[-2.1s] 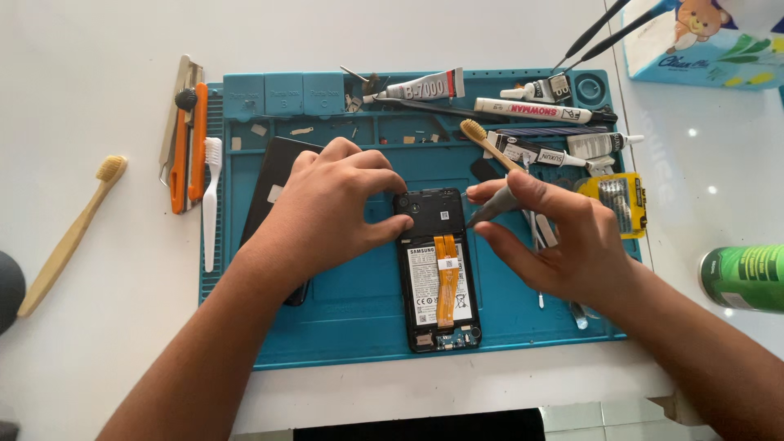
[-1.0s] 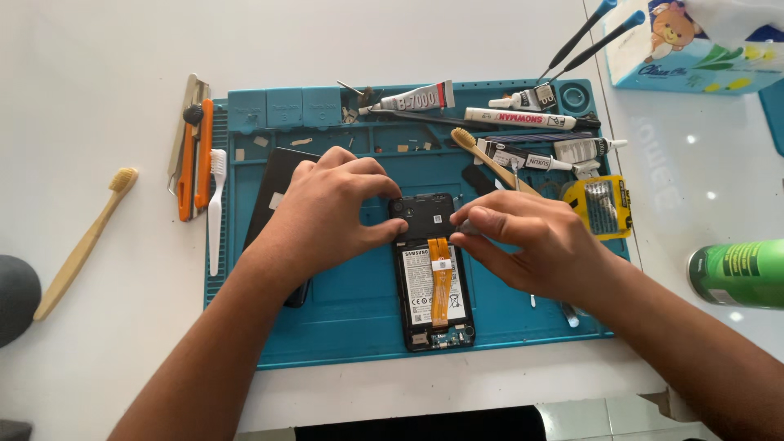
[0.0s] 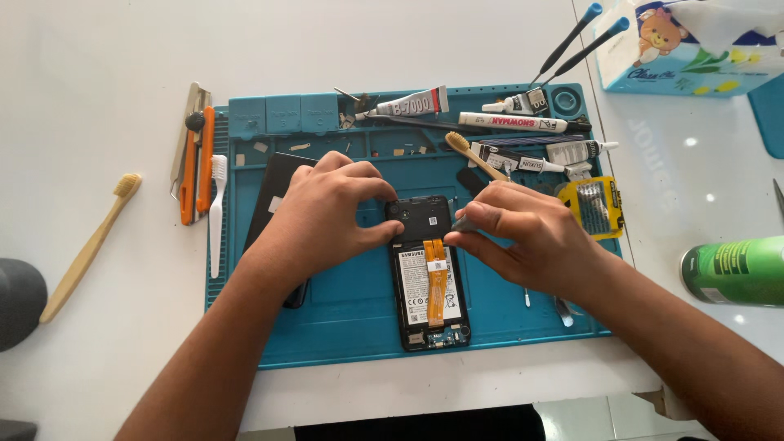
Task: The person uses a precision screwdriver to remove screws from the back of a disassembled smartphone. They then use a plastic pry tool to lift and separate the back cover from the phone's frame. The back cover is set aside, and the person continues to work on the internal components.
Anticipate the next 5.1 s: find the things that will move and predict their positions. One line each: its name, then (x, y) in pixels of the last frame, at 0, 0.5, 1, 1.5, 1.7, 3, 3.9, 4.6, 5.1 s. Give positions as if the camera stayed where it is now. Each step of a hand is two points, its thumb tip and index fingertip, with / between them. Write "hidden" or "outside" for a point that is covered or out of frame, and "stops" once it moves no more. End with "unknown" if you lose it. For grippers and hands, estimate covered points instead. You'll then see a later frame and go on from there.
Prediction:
gray precision screwdriver: (462, 223) (463, 224) (463, 223) (463, 221) (466, 219) (466, 219) (486, 200) (492, 222) (490, 221)
left hand: (402, 231)/(393, 203) (401, 232)/(394, 202) (402, 230)/(393, 202) (403, 231)/(394, 201) (400, 234)/(392, 201) (397, 236)/(393, 199) (398, 236)/(392, 199) (373, 220)/(390, 197) (351, 193)/(378, 186)
right hand: (457, 249)/(464, 210) (453, 249)/(469, 211) (456, 248)/(471, 206) (456, 234)/(462, 197) (461, 234)/(465, 196) (463, 235)/(464, 196) (466, 223)/(485, 153) (483, 227)/(477, 183) (478, 223)/(476, 176)

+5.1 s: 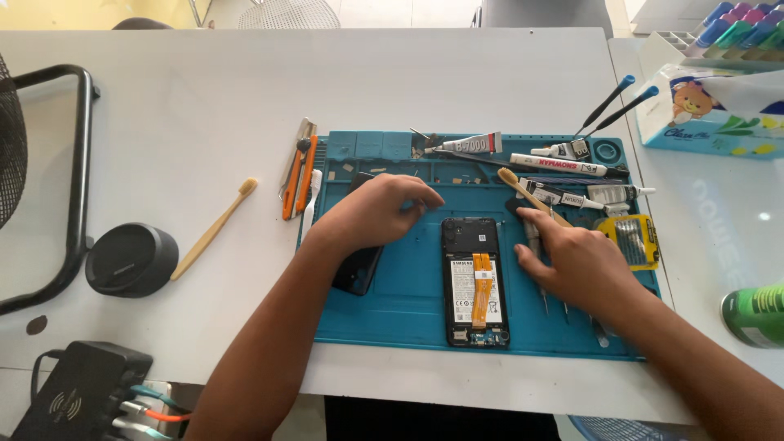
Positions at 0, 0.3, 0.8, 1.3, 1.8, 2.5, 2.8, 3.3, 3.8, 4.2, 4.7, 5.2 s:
gray precision screwdriver: (534, 244) (533, 250) (539, 248) (540, 252) (542, 273) stops
left hand: (420, 207)/(442, 204) (414, 184)/(430, 180) (411, 184)/(423, 179) (411, 194)/(418, 189) (433, 310)/(438, 295) (475, 345)/(474, 339) (474, 344)/(473, 339) (473, 350)/(480, 338) (471, 360)/(481, 338) (469, 359)/(475, 340) (468, 354)/(475, 338) (461, 357)/(473, 340)
right hand: (523, 246)/(523, 207) (520, 247)/(524, 211) (526, 247)/(525, 216) (523, 249)/(521, 223) (569, 300)/(564, 292) (509, 357)/(504, 340) (506, 355)/(504, 338) (507, 355)/(499, 333) (510, 358)/(501, 339) (506, 358)/(498, 338) (503, 360)/(494, 338) (532, 334)/(523, 319)

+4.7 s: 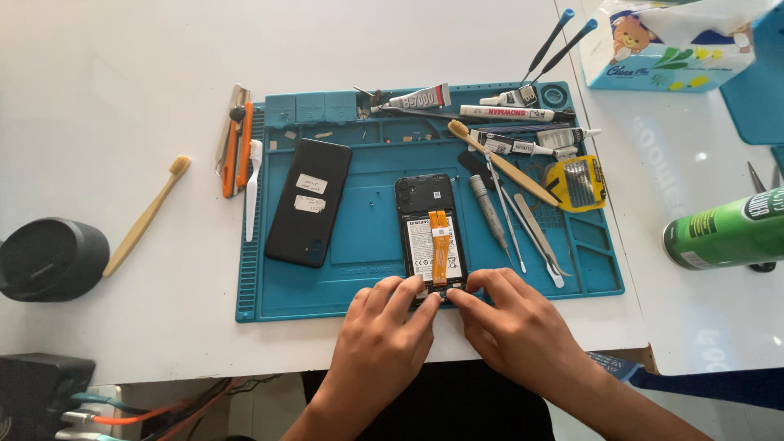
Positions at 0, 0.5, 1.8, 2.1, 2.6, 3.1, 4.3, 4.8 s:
gray precision screwdriver: (489, 213) (489, 213) (489, 213) (489, 213) (489, 213) (489, 213) (556, 205) (573, 204)
small black plastic phone cover piece: (474, 164) (474, 164) (469, 127) (495, 133) (459, 269) (433, 311) (420, 304) (379, 303)
left hand: (429, 312)/(434, 295) (423, 316)/(433, 297) (419, 319)/(428, 301) (419, 319)/(426, 301) (414, 311)/(418, 287) (409, 318)/(410, 303) (395, 315)/(391, 293) (358, 323)/(357, 286)
right hand: (464, 313)/(454, 293) (489, 284)/(480, 271) (478, 118)/(480, 119) (506, 124)/(503, 121) (483, 276)/(470, 262) (462, 294)/(452, 276) (543, 236)/(545, 218) (550, 237)/(557, 215)

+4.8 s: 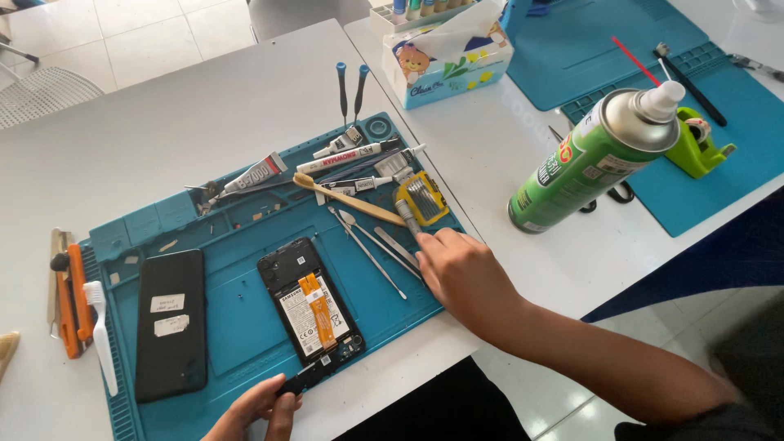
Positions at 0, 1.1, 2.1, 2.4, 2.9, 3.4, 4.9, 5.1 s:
small black plastic phone cover piece: (303, 380) (325, 371) (322, 365) stops
left hand: (291, 409)/(278, 371) (307, 391)/(301, 369) (298, 386)/(295, 382) (299, 385)/(293, 381) (302, 387)/(300, 376) (303, 385)/(291, 364) (298, 391)/(291, 376) (304, 383)/(293, 376)
right hand: (419, 259)/(417, 236) (374, 372)/(348, 359) (378, 365)/(346, 355) (372, 365)/(346, 352) (364, 365)/(345, 345) (362, 356)/(346, 335) stops

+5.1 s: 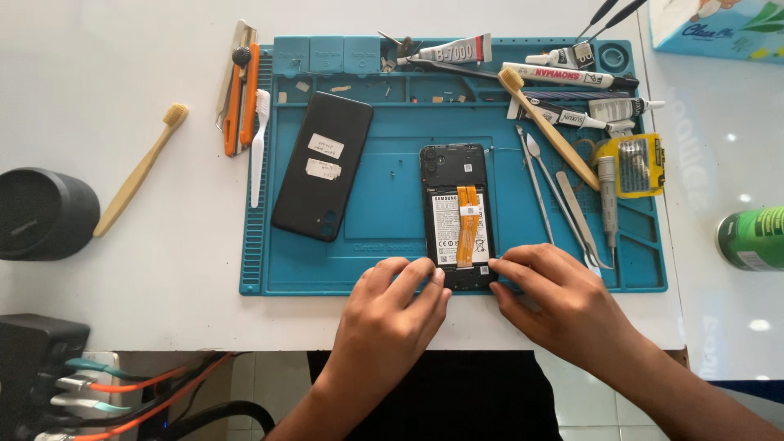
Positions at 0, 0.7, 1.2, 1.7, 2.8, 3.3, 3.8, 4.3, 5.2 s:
left hand: (446, 288)/(439, 276) (449, 286)/(437, 280) (453, 290)/(461, 280) (446, 288)/(455, 272) (446, 294)/(457, 273) (462, 295)/(467, 280) (462, 299)/(478, 277) (464, 303)/(476, 276) (452, 306)/(470, 281)
right hand: (497, 292)/(495, 265) (500, 298)/(489, 274) (491, 299)/(488, 272) (495, 294)/(492, 272) (504, 293)/(490, 280) (503, 295)/(491, 277) (505, 307)/(500, 282) (503, 302)/(491, 279) (504, 295)/(492, 282)

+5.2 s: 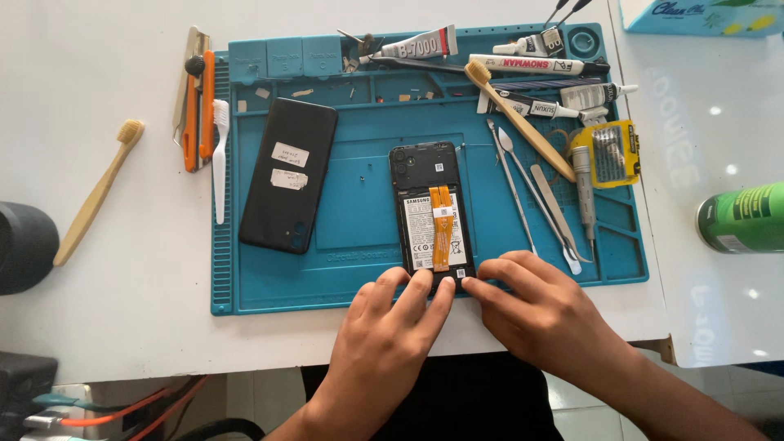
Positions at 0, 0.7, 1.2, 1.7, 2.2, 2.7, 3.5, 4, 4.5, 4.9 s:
left hand: (430, 310)/(447, 284) (423, 300)/(442, 275) (428, 296)/(437, 284) (413, 308)/(426, 283) (416, 299)/(418, 282) (429, 305)/(440, 282) (447, 309)/(457, 279) (443, 309)/(454, 278) (430, 318)/(444, 280) (442, 311)/(447, 282)
right hand: (482, 297)/(469, 284) (469, 300)/(457, 283) (465, 305)/(450, 285) (465, 302)/(451, 287) (453, 305)/(438, 283) (471, 309)/(462, 283) (475, 300)/(469, 281) (477, 296)/(464, 274) (478, 297)/(466, 285) (469, 300)/(463, 282)

